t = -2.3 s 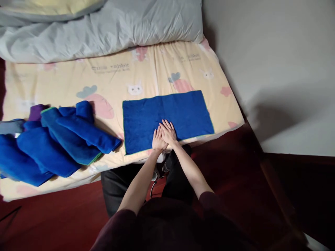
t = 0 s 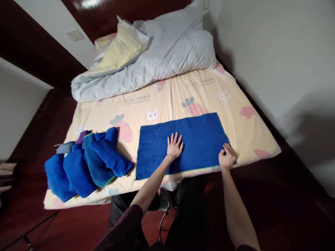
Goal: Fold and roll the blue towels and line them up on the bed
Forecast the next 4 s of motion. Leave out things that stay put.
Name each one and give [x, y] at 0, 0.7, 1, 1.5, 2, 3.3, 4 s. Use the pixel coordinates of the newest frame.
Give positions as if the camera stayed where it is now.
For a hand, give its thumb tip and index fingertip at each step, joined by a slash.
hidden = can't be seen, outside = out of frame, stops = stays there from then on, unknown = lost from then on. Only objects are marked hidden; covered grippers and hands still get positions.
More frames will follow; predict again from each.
left hand: [182, 144]/[181, 136] [149, 133]/[145, 127] [152, 144]/[150, 136] [149, 154]/[147, 147] stops
right hand: [225, 150]/[222, 145] [225, 150]/[221, 145] [224, 150]/[221, 145] [225, 150]/[221, 145] [194, 145]/[198, 136] [202, 139]/[202, 131] [211, 161]/[210, 152]

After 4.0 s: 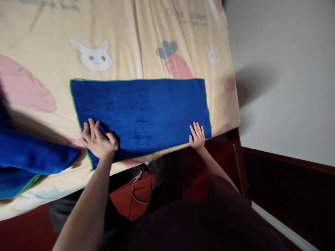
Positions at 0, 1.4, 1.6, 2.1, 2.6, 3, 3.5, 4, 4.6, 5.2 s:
blue towel with green trim: [147, 117] [147, 117] [147, 117] [147, 117] [147, 117] [147, 117] [147, 117] [159, 116] [160, 116] [161, 122]
left hand: [110, 135]/[99, 122] [140, 199]/[140, 184] [147, 197]/[147, 183] [151, 178]/[152, 173] [137, 174]/[137, 171] [138, 169]/[138, 167] [151, 107]/[152, 104] [154, 83]/[154, 76] [155, 74]/[155, 67] [159, 56]/[152, 49]
right hand: [190, 137]/[189, 127] [184, 217]/[184, 201] [175, 203]/[174, 193] [172, 177]/[170, 168] [165, 159]/[163, 149] [166, 151]/[164, 151] [166, 149]/[164, 150] [167, 150]/[166, 151] [167, 152]/[165, 152] [177, 157]/[173, 160]

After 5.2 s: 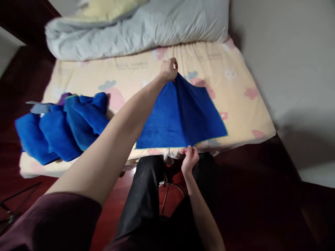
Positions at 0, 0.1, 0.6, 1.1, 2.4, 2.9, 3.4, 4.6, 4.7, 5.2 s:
blue towel with green trim: [179, 116] [178, 114] hidden hidden [132, 98] [158, 123] [161, 122] [162, 128] stops
left hand: [180, 70]/[176, 69] [178, 57]/[173, 55] unknown
right hand: [189, 145]/[186, 151] [196, 148]/[192, 154] unknown

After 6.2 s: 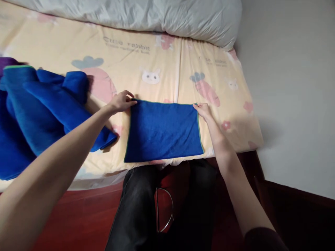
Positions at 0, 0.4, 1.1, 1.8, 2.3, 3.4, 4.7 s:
blue towel with green trim: [164, 130] [165, 122] [165, 122] [171, 127] [168, 127] stops
left hand: [136, 102]/[132, 99] [156, 101]/[152, 92] [160, 128]/[159, 117] [129, 151]/[129, 142] [124, 151]/[125, 144] [154, 143]/[151, 130] [134, 158]/[136, 150]
right hand: [191, 105]/[196, 108] [179, 106]/[180, 99] [180, 126]/[183, 117] [201, 153]/[203, 146] [201, 150]/[203, 146] [176, 140]/[180, 129] [195, 155]/[193, 150]

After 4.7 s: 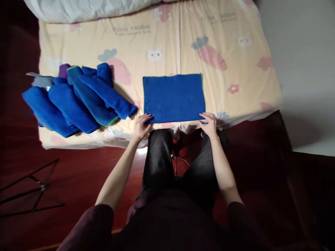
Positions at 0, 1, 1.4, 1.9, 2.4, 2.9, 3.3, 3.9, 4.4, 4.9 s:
left hand: [151, 123]/[152, 118] [147, 116]/[147, 115] [141, 113]/[142, 118] [139, 113]/[141, 116] [140, 113]/[141, 116] [144, 113]/[142, 115] [144, 114]/[141, 114] [143, 115]/[141, 114] [142, 116]/[144, 115] [148, 117]/[147, 114]
right hand: [200, 120]/[198, 115] [205, 111]/[202, 108] [205, 108]/[205, 110] [205, 110]/[204, 112] [204, 109]/[203, 109] [204, 110]/[202, 110] [205, 110]/[204, 111] [204, 110]/[203, 110] [205, 112]/[200, 110] [203, 113]/[199, 110]

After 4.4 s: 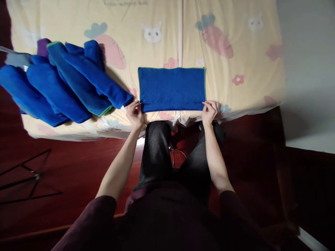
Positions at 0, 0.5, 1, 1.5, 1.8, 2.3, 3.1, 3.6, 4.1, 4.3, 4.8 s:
left hand: [139, 106]/[141, 105] [146, 108]/[145, 104] [147, 110]/[146, 103] [142, 106]/[143, 103] [142, 105]/[142, 103] [139, 103]/[139, 103] [132, 102]/[136, 107] [136, 103]/[136, 105] [138, 105]/[141, 104] [140, 106]/[143, 104] [149, 111]/[145, 100]
right hand: [207, 104]/[202, 102] [205, 106]/[201, 102] [201, 110]/[199, 102] [205, 109]/[200, 104] [207, 110]/[201, 103] [208, 109]/[204, 101] [206, 101]/[204, 102] [205, 102]/[204, 105] [205, 103]/[204, 103] [204, 104]/[199, 102] [195, 110]/[196, 102]

